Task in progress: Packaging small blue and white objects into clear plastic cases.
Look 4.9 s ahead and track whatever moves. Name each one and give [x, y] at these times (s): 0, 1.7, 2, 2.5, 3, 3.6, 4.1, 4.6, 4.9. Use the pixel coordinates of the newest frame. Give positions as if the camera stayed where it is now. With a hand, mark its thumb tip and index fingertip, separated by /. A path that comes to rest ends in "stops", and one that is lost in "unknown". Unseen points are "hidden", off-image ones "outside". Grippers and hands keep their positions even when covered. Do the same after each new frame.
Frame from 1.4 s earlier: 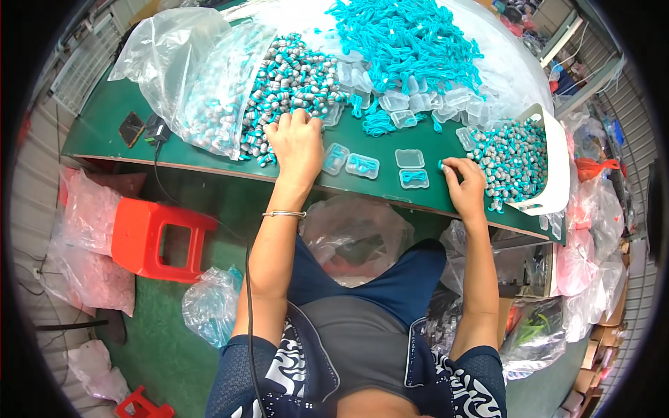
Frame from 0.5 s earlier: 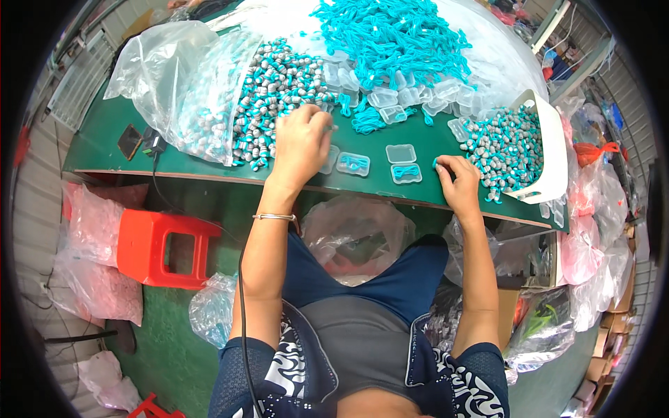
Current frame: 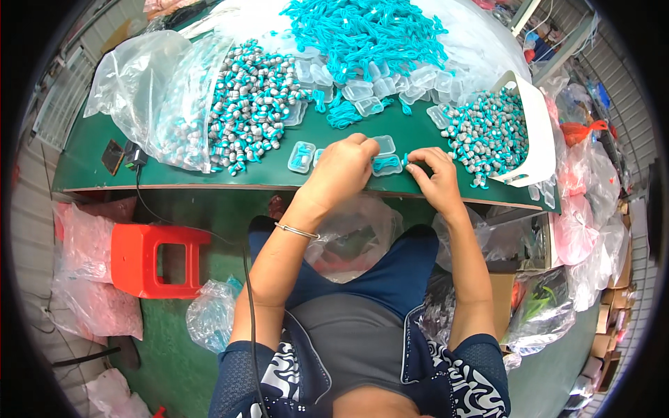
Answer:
blue and grey earplug: [406, 160] [394, 162] [393, 162] [393, 161] hidden hidden hidden [389, 167] [393, 166]
left hand: [365, 159]/[371, 154] [378, 168]/[380, 164] [379, 173]/[381, 169] [379, 170]/[381, 162] [379, 175]/[381, 169] [379, 179]/[377, 155] stops
right hand: [408, 168]/[410, 160] [399, 168]/[399, 163] [399, 167]/[400, 163] [399, 167]/[399, 162] [399, 168]/[398, 164] [397, 166]/[398, 158] [386, 172]/[386, 164] [393, 170]/[392, 164] [402, 146]/[398, 137]

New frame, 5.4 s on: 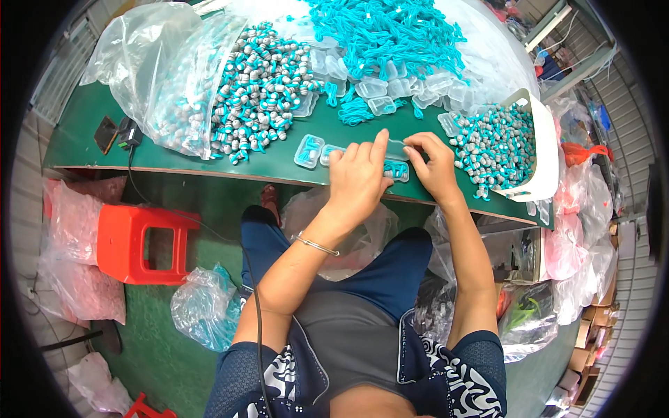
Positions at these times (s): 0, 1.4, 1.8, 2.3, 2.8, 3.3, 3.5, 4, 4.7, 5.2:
clear plastic earplug case: [395, 163] [391, 176] [390, 174] [389, 174] [388, 173] [379, 173] stops
clear plastic earplug case: hidden hidden hidden hidden [450, 109] [402, 154] [402, 154] [405, 152] [400, 150] [400, 149]
clear plastic earplug case: [448, 124] [443, 123] [445, 122] [435, 120] [432, 126] stops
coiled blue cord: [418, 112] [418, 112] [418, 112] [418, 112] [418, 112] [418, 112] [413, 113] [408, 139] [398, 156] [401, 155]
left hand: [387, 183]/[386, 139] [381, 190]/[384, 168] [380, 187]/[383, 164] [381, 188]/[383, 165] [381, 187]/[383, 163] [371, 184]/[373, 162] [384, 186]/[381, 159] [393, 174]/[389, 153] [388, 168]/[389, 147] [392, 166]/[388, 144]
right hand: [407, 151]/[407, 143] [445, 134]/[448, 117] [449, 137]/[446, 117] [441, 133]/[437, 119] [461, 110]/[460, 103] [422, 113]/[415, 108] [423, 108]/[416, 105] [417, 151]/[416, 138] [409, 159]/[407, 153] [417, 143]/[418, 137]

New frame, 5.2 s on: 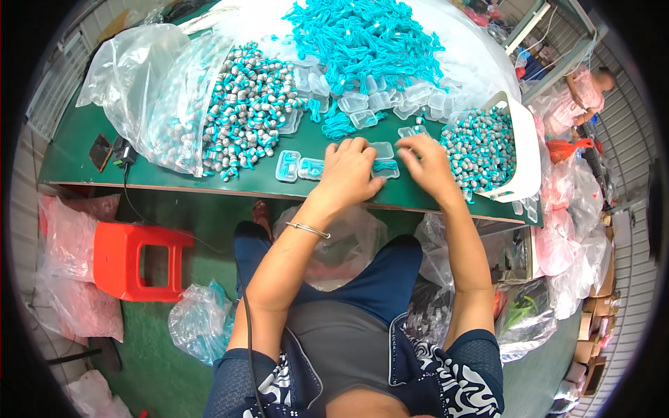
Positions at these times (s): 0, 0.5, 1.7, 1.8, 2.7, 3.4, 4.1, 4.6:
blue and grey earplug: hidden hidden [411, 172] [411, 174] [400, 168] [392, 172] [395, 174] hidden
left hand: [377, 177]/[372, 156] [315, 131]/[318, 122] [361, 154]/[367, 144] [360, 154]/[367, 145] [381, 167]/[386, 163] [380, 173]/[380, 161] [378, 179]/[381, 148] [382, 172]/[382, 159]
right hand: [401, 153]/[401, 148] [423, 128]/[421, 121] [413, 179]/[416, 172] [414, 179]/[416, 171] [404, 176]/[406, 167] [396, 172]/[396, 165] [395, 155]/[396, 143] [395, 173]/[394, 158]

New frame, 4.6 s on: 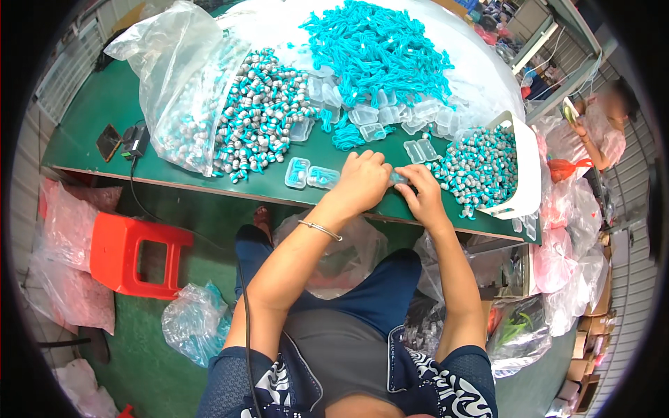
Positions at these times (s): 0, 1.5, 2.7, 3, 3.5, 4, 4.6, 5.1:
clear plastic earplug case: [397, 178] [331, 166] [387, 184] [389, 188] [381, 194] [377, 193] [357, 195] [323, 171]
coiled blue cord: hidden hidden [386, 182] [383, 187] [377, 195] [376, 190] hidden hidden
left hand: [386, 185]/[387, 173] [321, 177]/[321, 151] [384, 207]/[386, 159] [387, 211]/[391, 161] [382, 216]/[385, 169] [372, 211]/[373, 175] [348, 203]/[348, 187] [323, 189]/[320, 163]
right hand: [399, 187]/[399, 172] [341, 178]/[334, 151] [394, 203]/[413, 175] [390, 203]/[392, 180] [384, 208]/[385, 186] [382, 209]/[396, 178] [360, 207]/[361, 187] [387, 151]/[386, 134]

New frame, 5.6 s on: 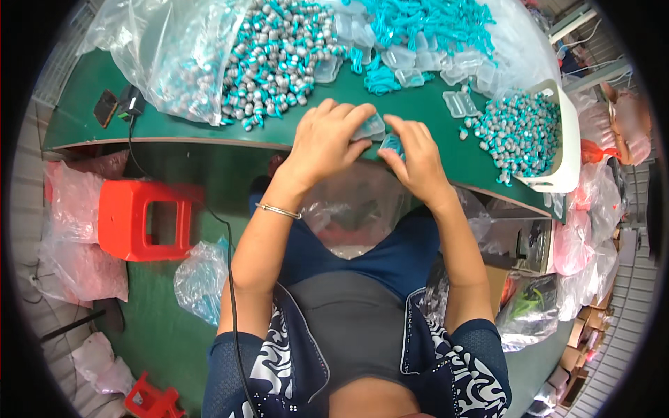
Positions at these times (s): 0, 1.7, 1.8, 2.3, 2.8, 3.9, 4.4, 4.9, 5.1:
clear plastic earplug case: [410, 77] [410, 77] [410, 77] [410, 77] [410, 77] [410, 77] [410, 77] [408, 124] [407, 124]
coiled blue cord: hidden hidden hidden hidden hidden [384, 83] [396, 89] [407, 128] [403, 128]
left hand: [365, 142]/[371, 110] [368, 257]/[365, 254] [370, 256]/[368, 254] [366, 241]/[365, 240] [413, 199]/[417, 193] [366, 98]/[367, 83] [368, 101]/[368, 86] [404, 147]/[399, 113] [401, 147]/[397, 120]
right hand: [382, 151]/[387, 122] [387, 218]/[388, 216] [382, 216]/[383, 213] [382, 214]/[382, 211] [424, 135]/[421, 123] [405, 99]/[402, 86] [415, 101]/[415, 90] [423, 134]/[424, 127] [417, 133]/[418, 127]

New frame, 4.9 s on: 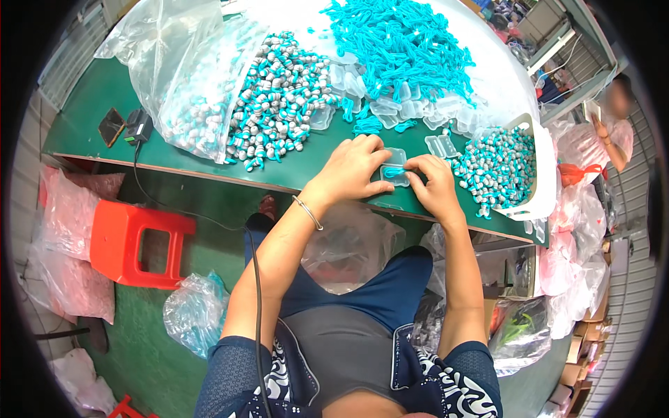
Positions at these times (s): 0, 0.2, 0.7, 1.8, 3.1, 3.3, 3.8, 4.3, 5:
blue and grey earplug: hidden hidden hidden [431, 173] [396, 193] [395, 196] [411, 183] [432, 173] [427, 176]
left hand: [390, 188]/[386, 157] [388, 189]/[384, 163] [388, 189]/[383, 162] [388, 167]/[389, 147] [388, 192]/[395, 184] [392, 201]/[396, 185] [381, 180]/[386, 162] [292, 136]/[299, 129] [315, 146]/[314, 139]
right hand: [408, 175]/[409, 169] [402, 174]/[403, 169] [403, 188]/[403, 169] [432, 177]/[434, 165] [400, 203]/[403, 191] [397, 205]/[400, 191] [412, 190]/[414, 178] [430, 179]/[434, 167] [424, 181]/[429, 170]

